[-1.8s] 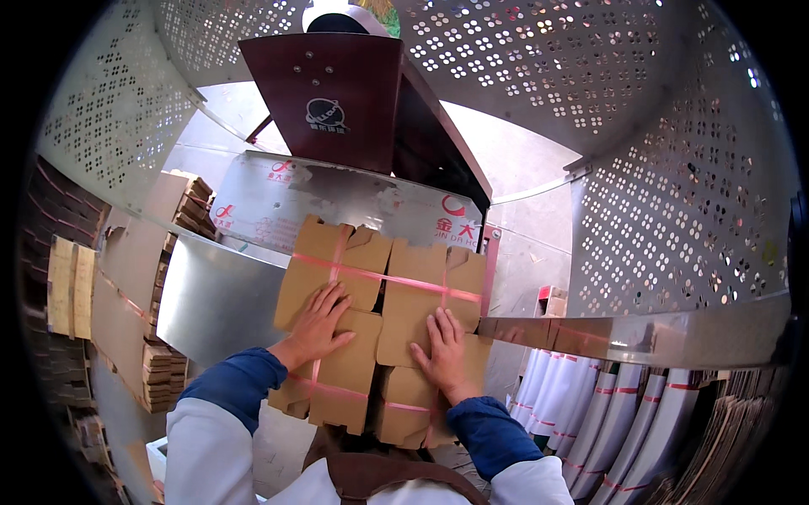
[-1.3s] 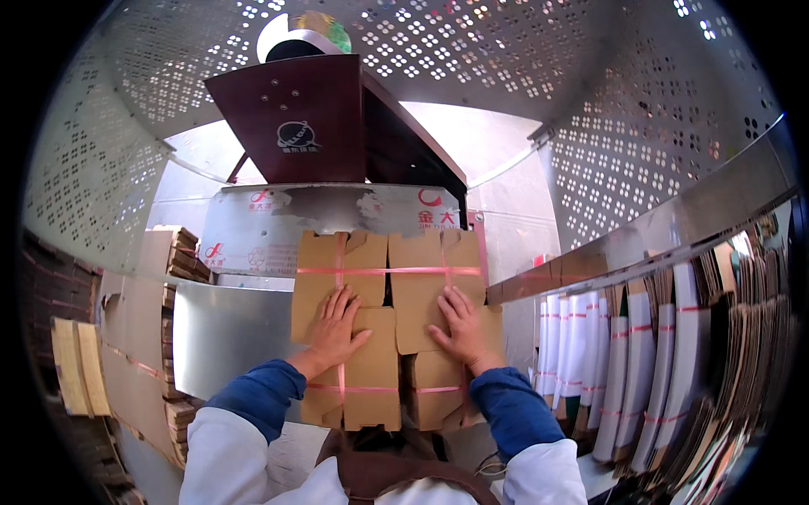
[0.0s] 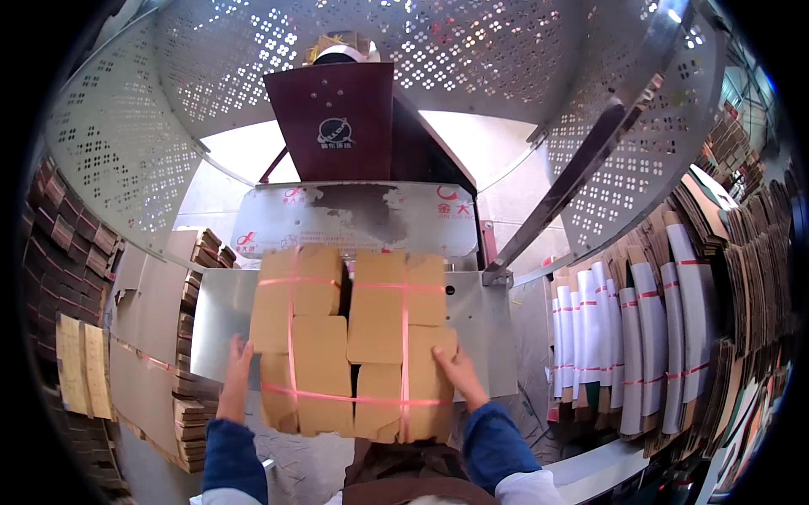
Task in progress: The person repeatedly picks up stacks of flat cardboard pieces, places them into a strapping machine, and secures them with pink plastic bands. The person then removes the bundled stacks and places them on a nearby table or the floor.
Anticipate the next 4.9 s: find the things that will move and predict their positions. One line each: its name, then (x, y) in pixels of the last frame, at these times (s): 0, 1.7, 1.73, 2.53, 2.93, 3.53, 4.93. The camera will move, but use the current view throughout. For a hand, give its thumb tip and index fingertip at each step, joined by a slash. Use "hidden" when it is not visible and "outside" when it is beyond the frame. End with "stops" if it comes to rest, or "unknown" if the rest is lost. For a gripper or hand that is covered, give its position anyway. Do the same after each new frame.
large cross-strapped cardboard bundle: (353, 341) (419, 279) (421, 279) (420, 272) (420, 274) (420, 269) (399, 295)
left hand: (255, 348)/(251, 342) (392, 272)/(378, 246) (392, 273)/(378, 246) (399, 276)/(385, 251) (397, 278)/(383, 251) (398, 278)/(385, 249) (317, 295)/(334, 291)
right hand: (444, 345)/(463, 334) (457, 280)/(465, 254) (457, 280)/(465, 255) (461, 284)/(467, 258) (458, 286)/(466, 261) (460, 284)/(466, 259) (420, 308)/(416, 317)

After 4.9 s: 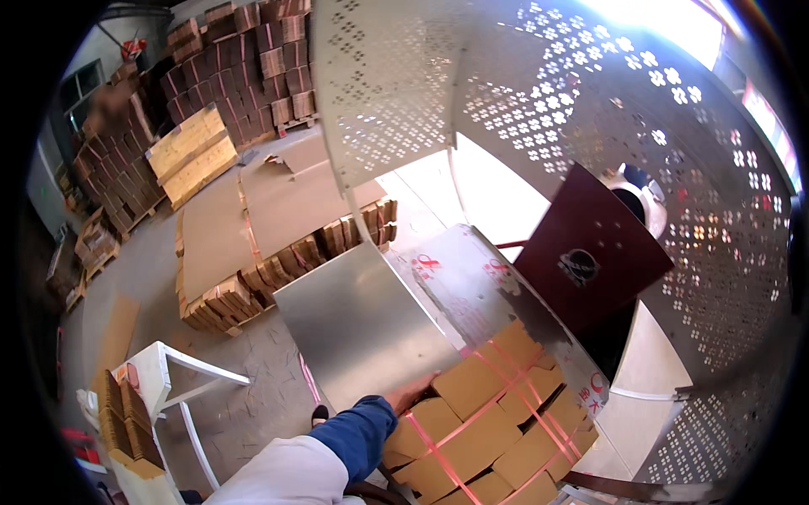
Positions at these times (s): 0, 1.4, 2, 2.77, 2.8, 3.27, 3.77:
large cross-strapped cardboard bundle: (493, 429) (220, 210) (271, 166) (304, 136) (308, 136) (305, 140) (310, 129)
left hand: (440, 369)/(453, 377) (184, 255)/(197, 261) (223, 211)/(234, 218) (266, 165)/(268, 175) (265, 165)/(268, 175) (263, 162)/(270, 171) (278, 156)/(281, 164)
right hand: (495, 450)/(483, 450) (283, 220)/(282, 231) (325, 171)/(323, 179) (330, 139)/(343, 136) (329, 138)/(342, 134) (328, 140)/(339, 139) (344, 144)/(354, 145)

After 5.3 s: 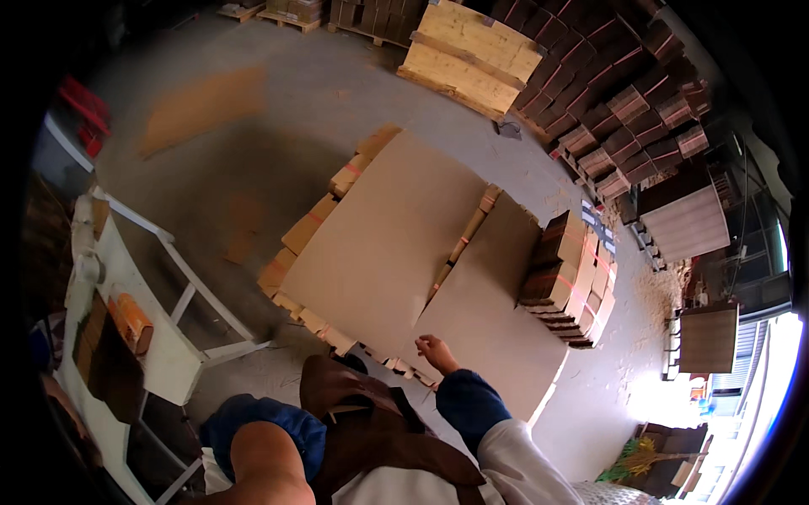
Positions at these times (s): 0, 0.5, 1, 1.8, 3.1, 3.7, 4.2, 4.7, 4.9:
small stack of folded cardboard pieces: (106, 357) (106, 357) (106, 357) (106, 372) outside outside outside outside outside
right hand: (416, 340)/(420, 339) (390, 361)/(394, 359) (187, 297)/(188, 294) (140, 373)/(123, 340) outside outside outside outside outside

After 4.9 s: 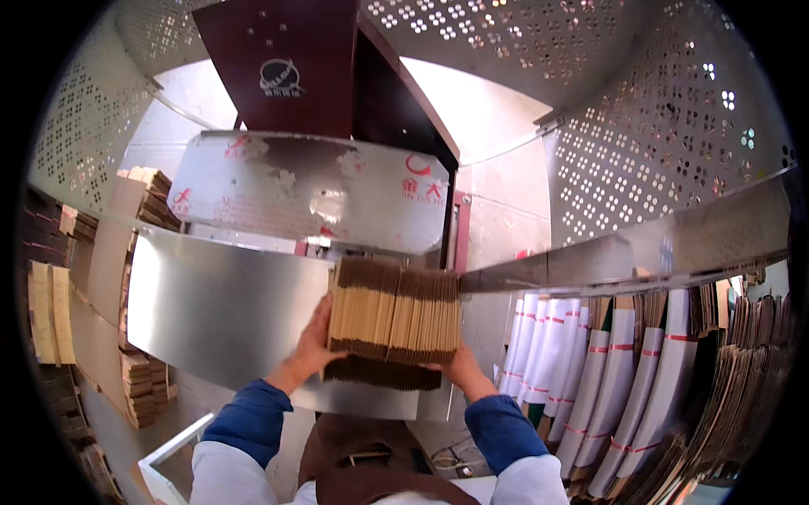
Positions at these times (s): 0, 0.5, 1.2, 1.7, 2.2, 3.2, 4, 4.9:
small stack of folded cardboard pieces: (393, 319) (393, 320) (398, 267) (399, 258) (400, 257) stops
left hand: (350, 353)/(329, 295) (352, 357)/(328, 308) (357, 304)/(335, 259) (363, 298)/(337, 261) (368, 299)/(345, 260) (368, 297)/(344, 259) (369, 297)/(347, 255) (368, 294)/(347, 251)
right hand: (425, 367)/(435, 329) (414, 373)/(429, 366) (416, 325)/(432, 318) (418, 321)/(442, 309) (421, 322)/(442, 306) (422, 321)/(444, 307) (421, 321)/(440, 307) (418, 321)/(435, 309)

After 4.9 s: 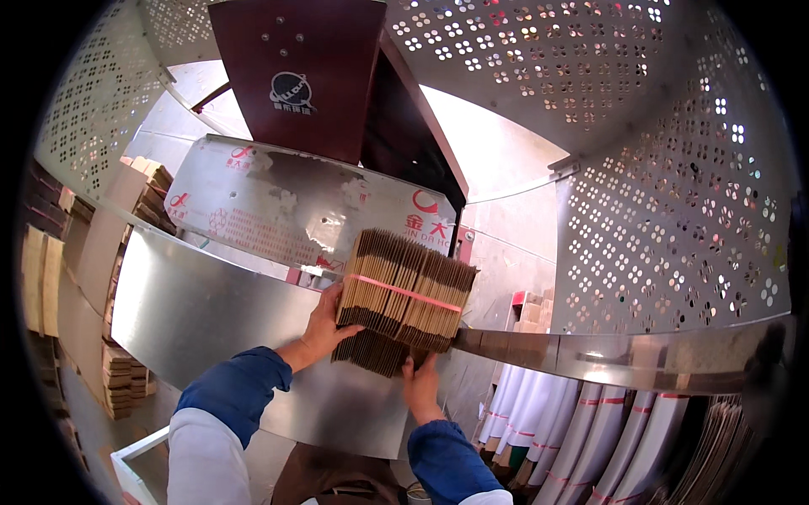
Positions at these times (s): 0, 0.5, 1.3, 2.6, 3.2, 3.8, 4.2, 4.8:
small stack of folded cardboard pieces: (403, 300) (389, 326) (370, 383) (389, 409) (369, 391) (374, 399) (328, 383) (175, 322)
left hand: (359, 331)/(341, 284) (344, 359)/(320, 316) (329, 416)/(307, 363) (347, 453)/(337, 422) (356, 451)/(344, 422) (365, 445)/(368, 415) (286, 412)/(272, 364) (152, 339)/(146, 310)
right hand: (408, 361)/(427, 351) (402, 381)/(422, 368) (425, 376)/(443, 361) (309, 272)/(310, 270) (344, 268)/(327, 265) (444, 395)/(430, 394) (393, 396)/(397, 387) (210, 329)/(234, 314)

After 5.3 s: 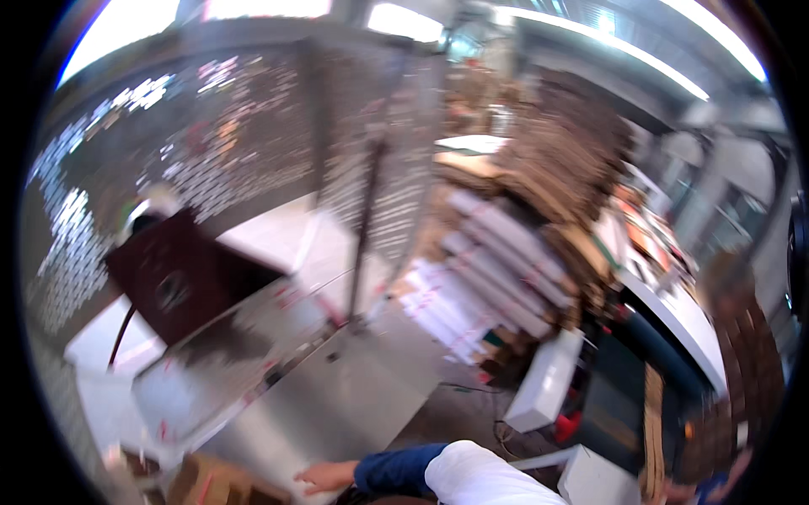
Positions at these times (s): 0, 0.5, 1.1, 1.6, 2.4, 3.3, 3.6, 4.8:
black smartphone: hidden (647, 280) (647, 280) (640, 276) (637, 279) (631, 279) (631, 275) (632, 270)
left hand: (224, 504)/(203, 501) (474, 452)/(476, 431) (581, 326)/(587, 311) (585, 282)/(583, 268) (585, 287)/(584, 275) (637, 285)/(636, 269) (632, 288)/(630, 270) (552, 451)/(555, 450)
right hand: (303, 497)/(297, 483) (509, 452)/(509, 443) (606, 391)/(611, 389) (634, 284)/(643, 282) (646, 288)/(645, 279) (638, 287)/(639, 288) (632, 286)/(632, 284) (525, 499)/(528, 499)

